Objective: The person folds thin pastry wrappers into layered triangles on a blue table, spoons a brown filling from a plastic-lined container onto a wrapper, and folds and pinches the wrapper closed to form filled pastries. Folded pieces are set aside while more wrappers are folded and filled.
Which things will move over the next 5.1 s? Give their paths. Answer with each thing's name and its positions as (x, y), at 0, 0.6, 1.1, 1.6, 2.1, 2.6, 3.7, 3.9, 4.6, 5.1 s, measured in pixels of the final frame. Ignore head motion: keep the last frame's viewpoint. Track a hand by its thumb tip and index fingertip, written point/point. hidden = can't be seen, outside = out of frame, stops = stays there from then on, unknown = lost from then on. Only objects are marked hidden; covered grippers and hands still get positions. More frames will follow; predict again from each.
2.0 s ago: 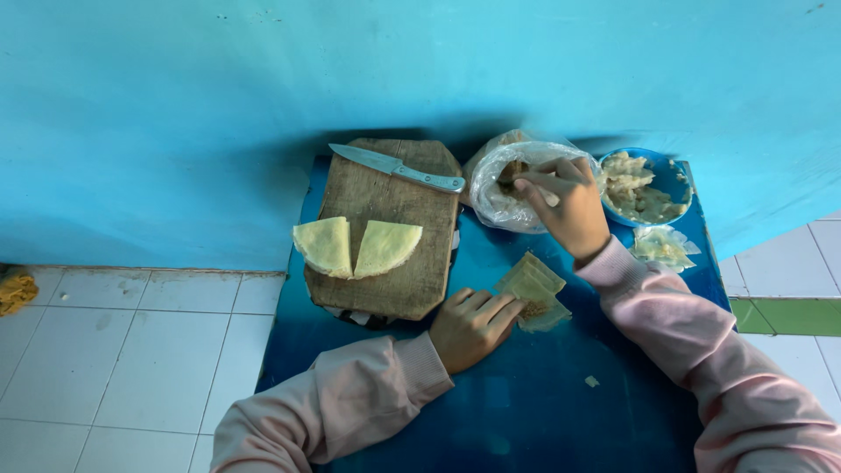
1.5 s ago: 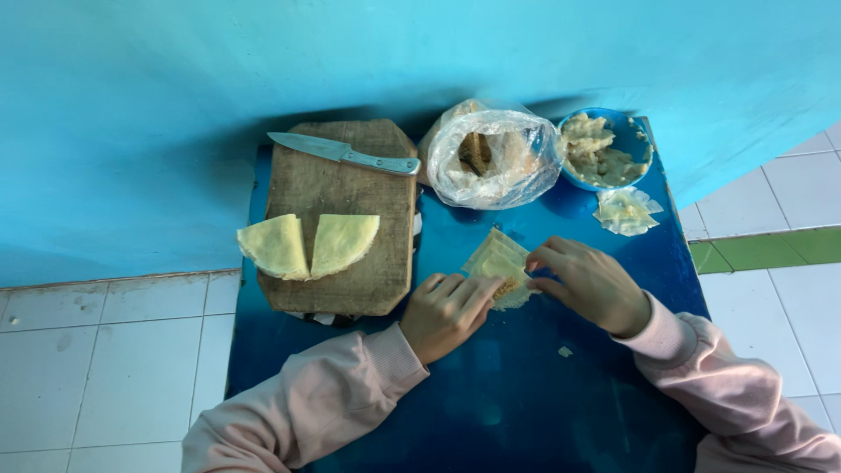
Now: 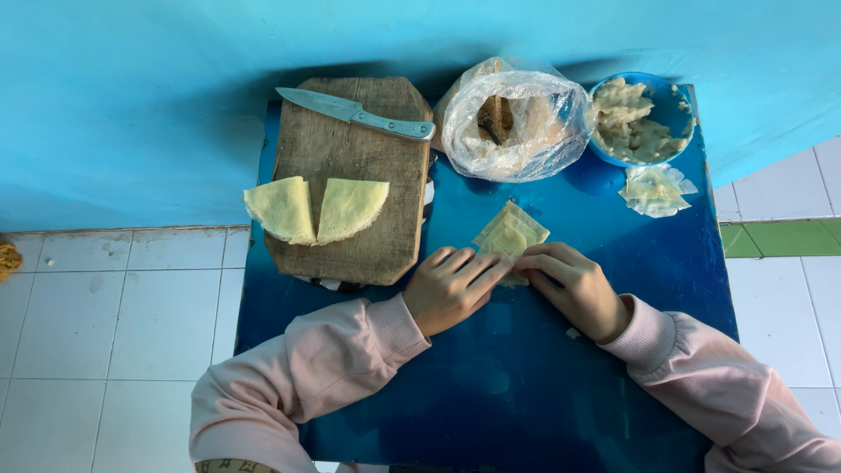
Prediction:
left hand: (489, 283)/(508, 260) (489, 283)/(504, 264) (501, 296)/(499, 269) (500, 264)/(498, 258) (495, 273)/(493, 260) (494, 264)/(491, 257) (496, 260)/(491, 254) (494, 260)/(489, 254) (492, 258)/(489, 247) (491, 260)/(490, 255)

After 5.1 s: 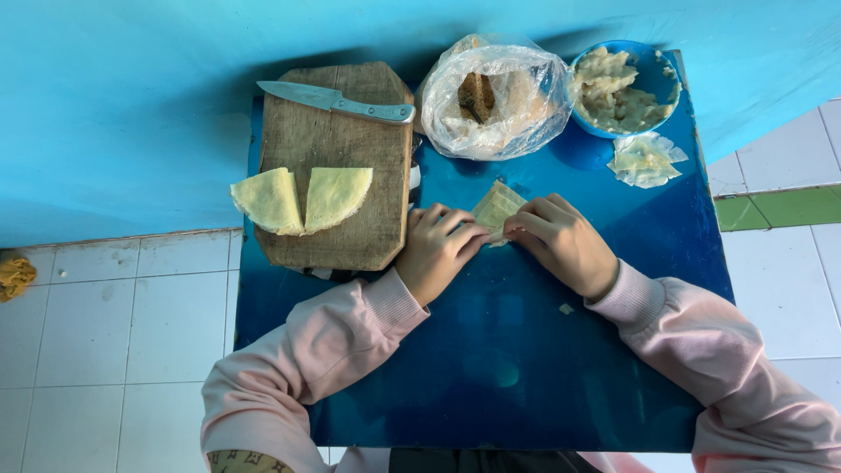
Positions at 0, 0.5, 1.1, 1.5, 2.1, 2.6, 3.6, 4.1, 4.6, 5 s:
left hand: (484, 240)/(482, 235) (487, 247)/(484, 237) (490, 251)/(489, 238) (493, 238)/(484, 233) (496, 234)/(486, 232) (492, 233)/(487, 229) (491, 243)/(482, 230) (493, 231)/(479, 227) (491, 224)/(486, 215) (491, 229)/(488, 220)
right hand: (512, 240)/(510, 227) (512, 255)/(510, 238) (511, 253)/(507, 237) (510, 239)/(509, 230) (503, 240)/(511, 228) (511, 239)/(506, 226) (513, 235)/(504, 223) (508, 231)/(504, 220) (506, 224)/(507, 214) (509, 231)/(506, 217)

